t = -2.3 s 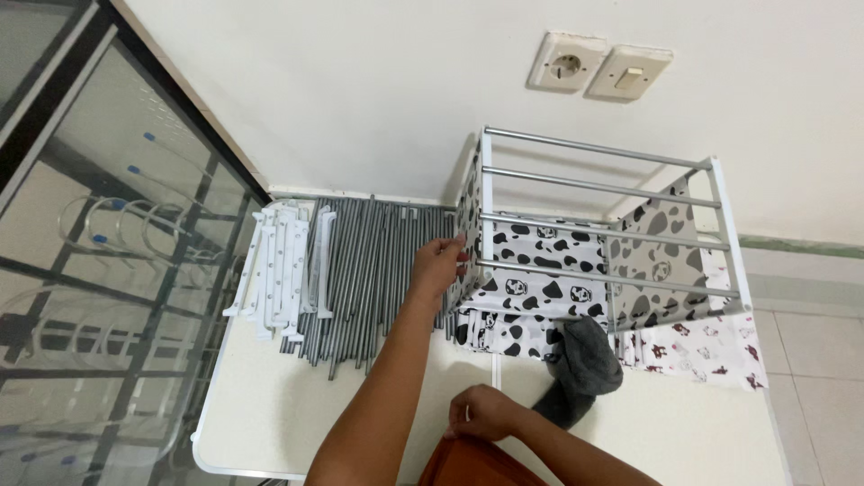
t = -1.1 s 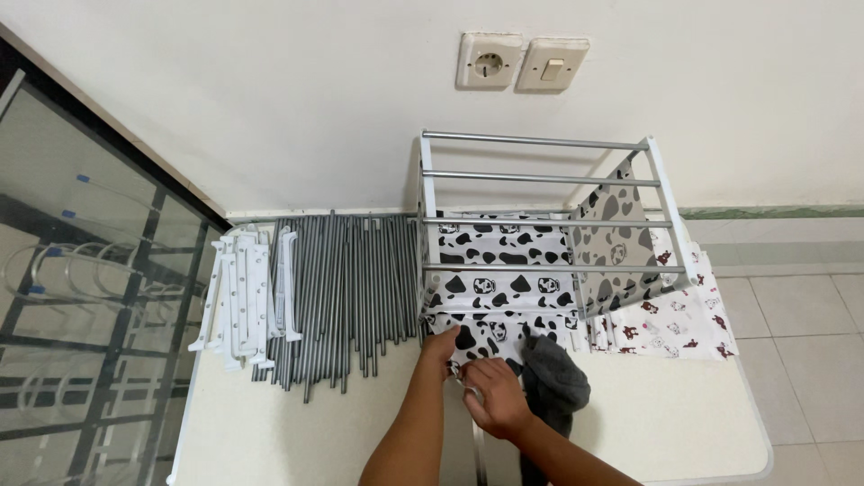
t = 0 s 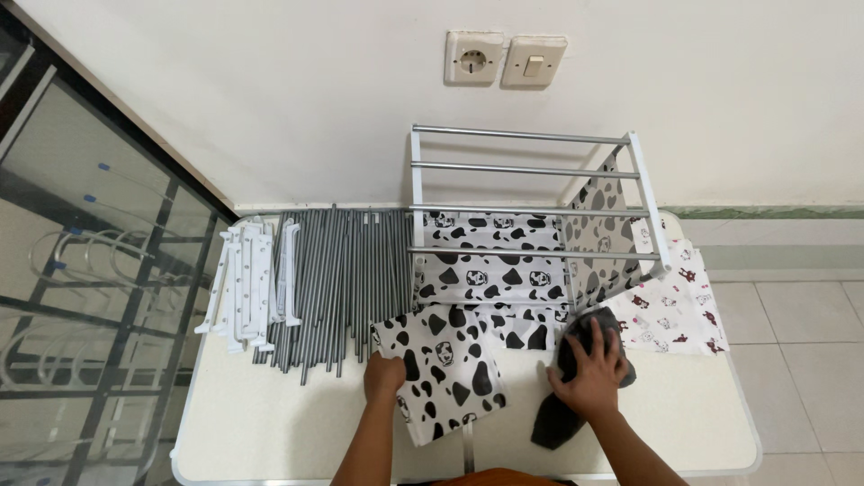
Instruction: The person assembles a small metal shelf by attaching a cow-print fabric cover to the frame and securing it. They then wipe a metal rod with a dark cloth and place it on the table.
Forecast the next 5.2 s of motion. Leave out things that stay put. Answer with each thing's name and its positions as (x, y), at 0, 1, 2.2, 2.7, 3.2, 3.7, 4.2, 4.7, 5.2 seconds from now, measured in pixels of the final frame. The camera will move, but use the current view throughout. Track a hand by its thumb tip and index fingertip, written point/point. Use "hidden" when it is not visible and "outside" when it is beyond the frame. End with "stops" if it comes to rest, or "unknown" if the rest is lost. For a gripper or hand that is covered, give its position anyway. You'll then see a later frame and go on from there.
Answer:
dark grey cloth: (583, 362) (584, 356) (584, 356) (584, 356) (584, 356) (584, 356) (584, 356) (579, 371) (529, 334)
cow-print fabric sheet: hidden hidden hidden hidden (485, 349) (549, 338) (515, 314) (501, 324) (507, 328)
cow-print fabric sheet: (439, 371) (491, 292) (507, 238) stops
left hand: (396, 360)/(392, 358) (459, 272)/(448, 266) (442, 266)/(447, 272) (446, 270)/(447, 278) (445, 266)/(449, 276) (443, 266)/(441, 277) (448, 268)/(476, 263) (480, 289)/(484, 290) (514, 287)/(525, 301)
right hand: (552, 373)/(569, 336) (543, 295)/(557, 281) (442, 336)/(443, 329) (449, 330)/(451, 322) (457, 334)/(459, 333) (606, 281)/(615, 279) (485, 359)/(486, 352) (573, 351)/(612, 326) (554, 281)/(541, 279)

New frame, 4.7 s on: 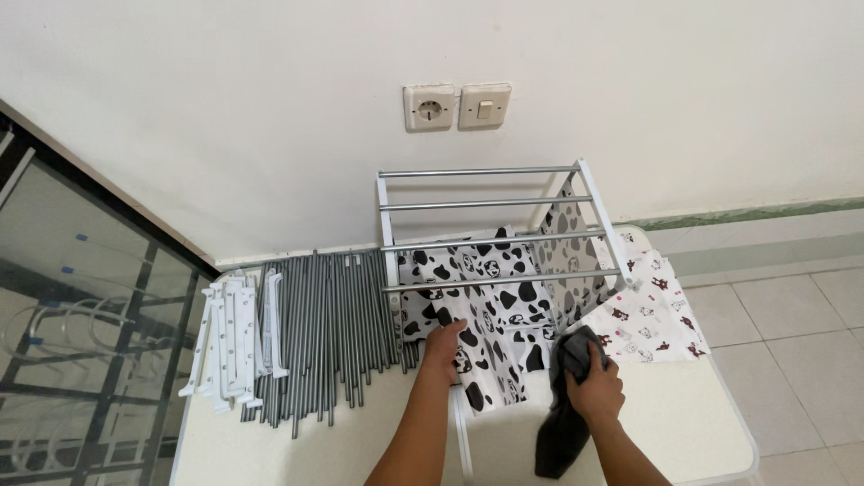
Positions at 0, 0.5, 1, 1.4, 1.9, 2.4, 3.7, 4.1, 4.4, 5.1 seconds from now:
dark grey cloth: (570, 392) (517, 360) (507, 336) (507, 327) (493, 345) (489, 334) (515, 355) (472, 341) (505, 337) (497, 324)
cow-print fabric sheet: (489, 354) (494, 357) (487, 357) (478, 335) (473, 374) (476, 371) (486, 379) (480, 405) (476, 378) (478, 388)
left hand: (465, 321)/(470, 322) (496, 316)/(509, 328) (455, 277)/(483, 290) (468, 296)/(494, 299) (449, 291)/(473, 289) (448, 284)/(468, 281) (461, 307)/(497, 319) (441, 296)/(477, 304) (454, 303)/(491, 311) (453, 309)/(488, 313)
right hand: (562, 372)/(596, 343) (534, 305)/(522, 305) (500, 325)/(491, 298) (514, 286)/(517, 275) (489, 331)/(493, 304) (485, 319)/(489, 297) (508, 314)/(522, 293) (482, 347)/(475, 314) (498, 303)/(517, 280) (495, 295)/(510, 273)

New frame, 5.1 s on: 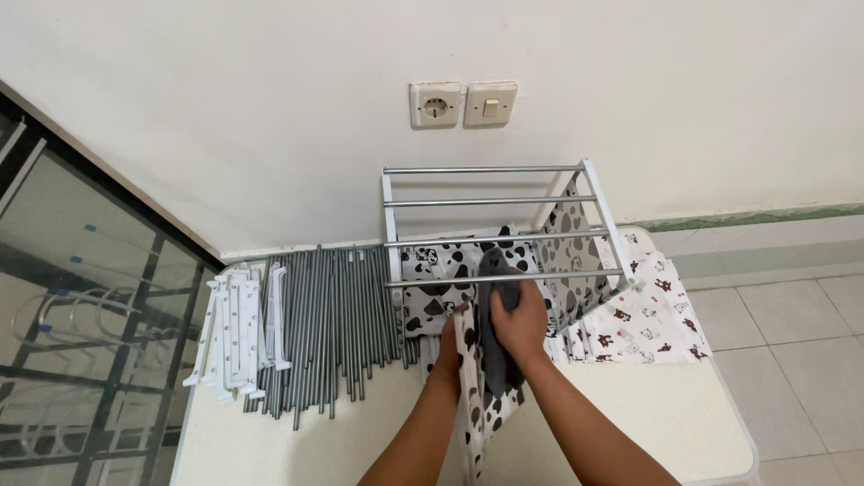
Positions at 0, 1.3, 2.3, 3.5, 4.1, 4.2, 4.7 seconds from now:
dark grey cloth: (494, 321) (421, 336) (474, 333) (456, 301) (455, 343) (456, 327) (483, 366)
cow-print fabric sheet: (475, 385) (476, 414) (478, 357) (448, 354) (457, 377) (461, 376) (479, 354)
left hand: (452, 305)/(487, 310) (440, 306)/(467, 301) (448, 303)/(472, 299) (453, 292)/(469, 284) (443, 288)/(461, 285) (451, 291)/(470, 289) (451, 291)/(476, 291)
right hand: (493, 293)/(509, 271) (454, 326)/(462, 300) (504, 298)/(512, 285) (463, 303)/(469, 288) (462, 310)/(471, 297) (467, 301)/(479, 288) (472, 310)/(483, 290)

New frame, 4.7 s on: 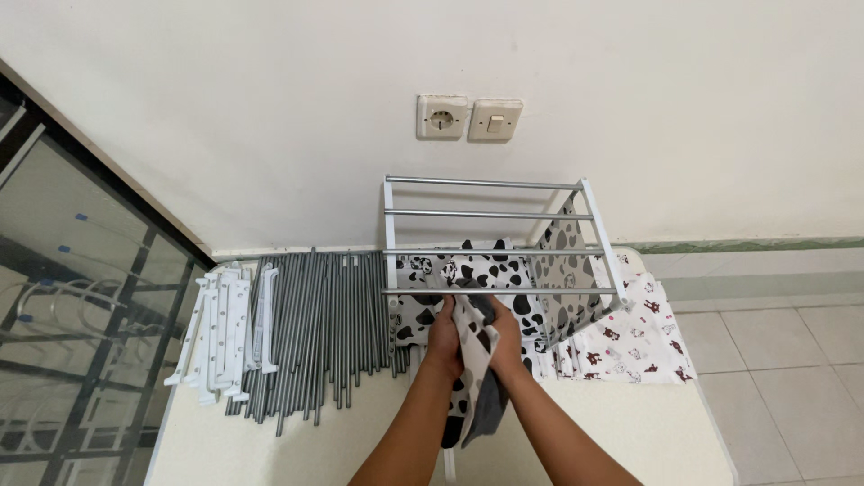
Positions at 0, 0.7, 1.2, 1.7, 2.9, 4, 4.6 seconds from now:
dark grey cloth: (491, 385) (532, 337) stops
cow-print fabric sheet: (471, 362) (458, 376) (416, 359) (382, 296) (309, 222) (352, 266) (318, 340)
left hand: (447, 296)/(471, 298) (441, 334)/(464, 349) (380, 312)/(403, 319) (279, 295)/(283, 288) (299, 278)/(309, 259) (388, 271)/(390, 260) (370, 284)/(374, 280)
right hand: (467, 317)/(478, 298) (538, 324)/(508, 314) (531, 321)/(508, 317) (466, 251)/(458, 250) (412, 262)/(438, 213) (398, 263)/(399, 249) (401, 284)/(404, 275)

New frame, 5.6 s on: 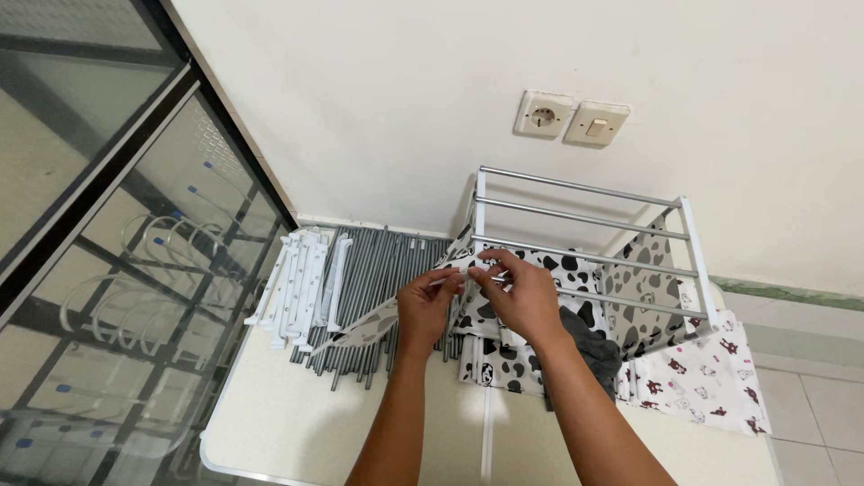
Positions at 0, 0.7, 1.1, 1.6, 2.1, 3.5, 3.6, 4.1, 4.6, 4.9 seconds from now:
cow-print fabric sheet: (391, 311) (447, 278) (429, 269) (416, 237) (417, 221) (425, 223) (426, 223) (432, 221) (443, 223) (439, 223)
left hand: (460, 275)/(461, 266) (471, 243)/(468, 245) (434, 212)/(437, 211) (429, 160)/(428, 155) (485, 163)/(478, 162) (497, 168)/(492, 162) (496, 169)/(492, 159) (490, 271)/(478, 241) (470, 274)/(459, 258) (428, 261)/(443, 280)
right hand: (474, 273)/(482, 259) (474, 273)/(476, 262) (472, 270)/(476, 262) (472, 275)/(483, 260) (485, 274)/(494, 251) (504, 161)/(505, 163) (498, 159)/(503, 164) (489, 173)/(515, 185) (499, 173)/(517, 185) (499, 188)/(521, 194)

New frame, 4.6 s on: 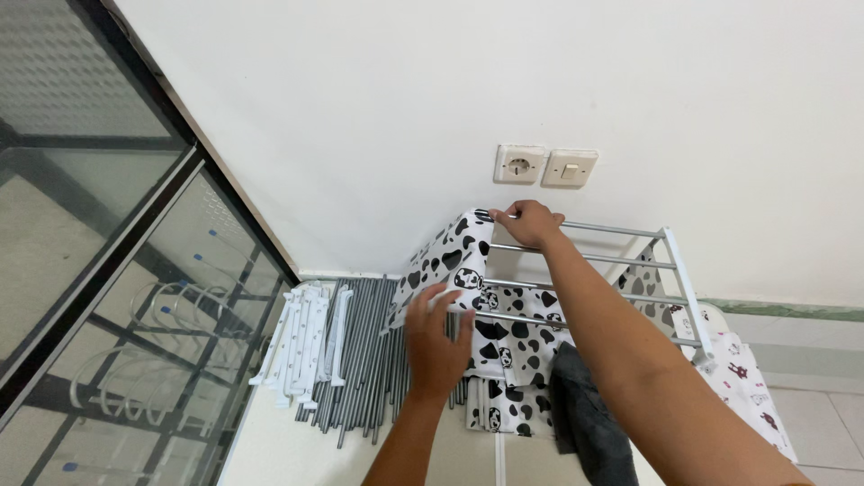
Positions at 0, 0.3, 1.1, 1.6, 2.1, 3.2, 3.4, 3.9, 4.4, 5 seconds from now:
cow-print fabric sheet: (440, 267) (437, 268) (416, 263) (416, 268) (444, 268) (433, 274) (424, 271) (454, 269) (456, 278) (442, 272)
small metal shelf frame: (583, 293) (573, 285) (580, 285) (575, 284) (572, 288) (560, 287) (559, 285) (556, 286) (554, 289) (587, 290)
left hand: (468, 315)/(456, 301) (428, 306)/(445, 323) (442, 293)/(429, 289) (458, 302)/(439, 305) (461, 286)/(429, 280) (496, 251)/(496, 250) (500, 237)/(495, 238) (476, 214)/(476, 214) (493, 214)/(488, 212) (380, 289)/(401, 287)
right hand: (490, 215)/(510, 224) (490, 230)/(512, 233) (471, 277)/(517, 278) (476, 272)/(509, 278) (486, 278)/(508, 271) (647, 256)/(669, 244) (648, 256)/(670, 244) (651, 255)/(673, 242) (649, 255)/(671, 243) (485, 208)/(502, 210)

